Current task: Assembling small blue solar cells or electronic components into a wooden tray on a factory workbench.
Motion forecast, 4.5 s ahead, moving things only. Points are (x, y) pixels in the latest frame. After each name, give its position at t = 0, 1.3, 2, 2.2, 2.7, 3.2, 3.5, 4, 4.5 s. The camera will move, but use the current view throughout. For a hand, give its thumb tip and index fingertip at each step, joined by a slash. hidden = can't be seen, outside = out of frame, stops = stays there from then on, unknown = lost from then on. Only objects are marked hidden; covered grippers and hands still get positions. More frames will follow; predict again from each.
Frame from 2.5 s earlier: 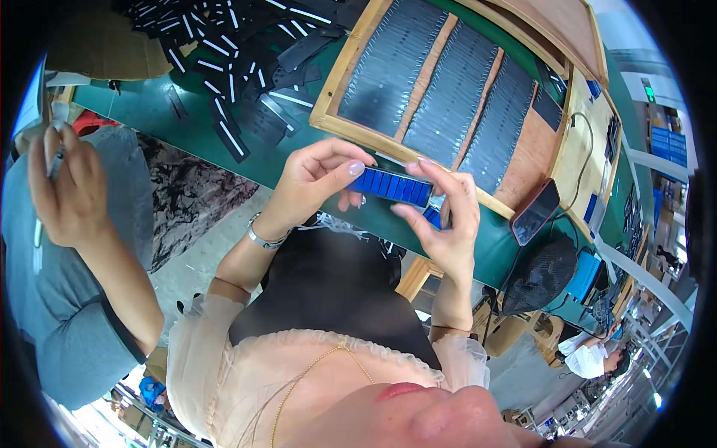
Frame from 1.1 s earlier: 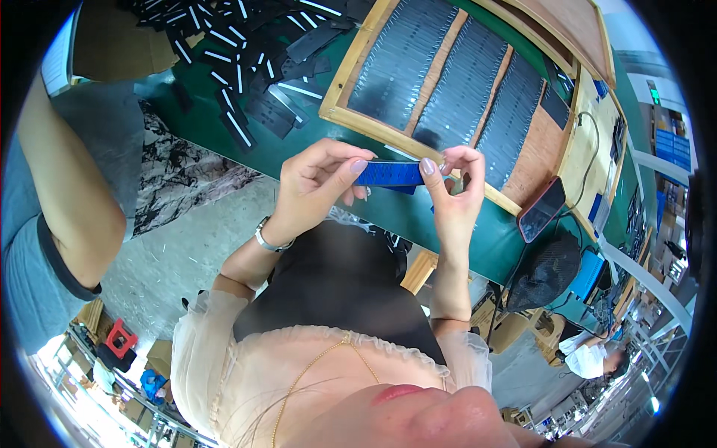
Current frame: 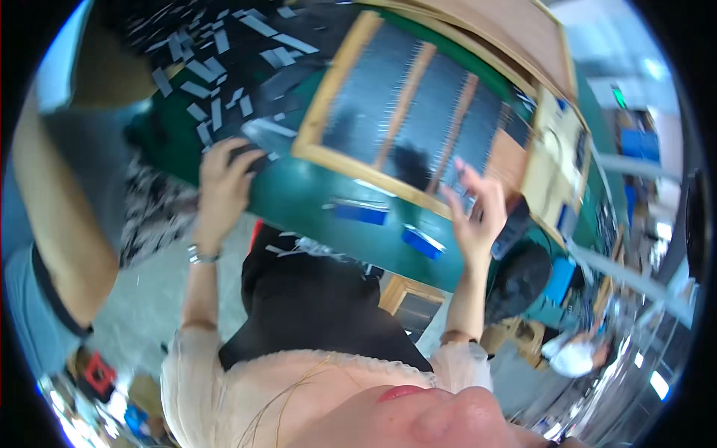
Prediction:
black backing plate with adhesive strip: (251, 158) (348, 192) (352, 229) (345, 228) (314, 246) (313, 241) (314, 244) (317, 248) (288, 211)
left hand: (250, 174)/(260, 154) (336, 200)/(341, 154) (345, 233)/(356, 182) (336, 229)/(344, 176) (314, 225)/(322, 227) (303, 252)/(311, 220) (333, 287)/(344, 264) (317, 253)/(324, 228) (275, 215)/(283, 182)
right hand: (446, 191)/(463, 179) (494, 142)/(481, 127) (360, 203)/(379, 203) (349, 217)/(372, 218) (362, 243)/(353, 237) (343, 260)/(338, 268) (336, 275)/(336, 265) (368, 228)/(375, 202) (367, 223)/(372, 197)

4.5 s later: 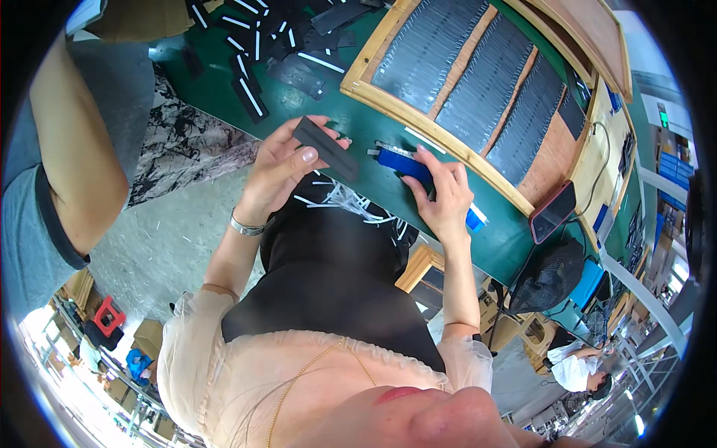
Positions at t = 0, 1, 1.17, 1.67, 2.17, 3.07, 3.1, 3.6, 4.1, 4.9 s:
black backing plate with adhesive strip: (326, 149) (396, 160) (405, 157) (411, 157) (416, 155) stops
blue solar cell strip: (404, 166) (413, 175) (415, 178) (417, 171) (418, 167) (425, 164) (424, 165) (421, 165) (422, 166) (420, 161)
left hand: (311, 150)/(323, 118) (387, 192)/(400, 146) (388, 185)/(401, 139) (396, 188)/(409, 142) (400, 188)/(413, 145) (400, 187)/(412, 142) (400, 188)/(411, 144) (393, 188)/(407, 140) (373, 132)/(379, 143) (381, 132)/(393, 134)
right hand: (411, 177)/(421, 147) (418, 195)/(450, 163) (419, 200)/(455, 166) (424, 193)/(456, 159) (425, 191)/(458, 153) (422, 189)/(462, 143) (422, 189)/(462, 143) (428, 193)/(462, 145) (433, 190)/(462, 147) (466, 174)/(457, 161)

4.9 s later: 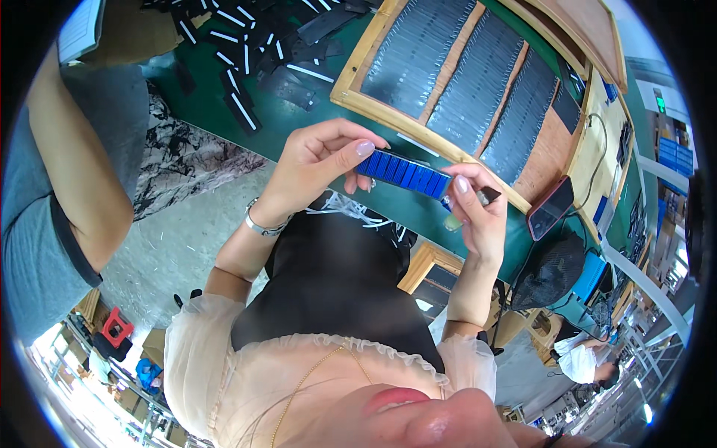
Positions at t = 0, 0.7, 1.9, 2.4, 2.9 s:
black backing plate with adhesive strip: (406, 162) (400, 153) (378, 202) (574, 134) (567, 127)
blue solar cell strip: (404, 175) (401, 165) (378, 200) hidden hidden
left hand: (367, 146)/(380, 145) (366, 148)/(375, 142) (347, 170)/(345, 162) (253, 121)/(220, 91) (234, 121)/(217, 102)
right hand: (456, 180)/(447, 167) (411, 173)/(463, 123) (354, 210)/(380, 188) (572, 148)/(583, 142) (561, 132)/(571, 125)

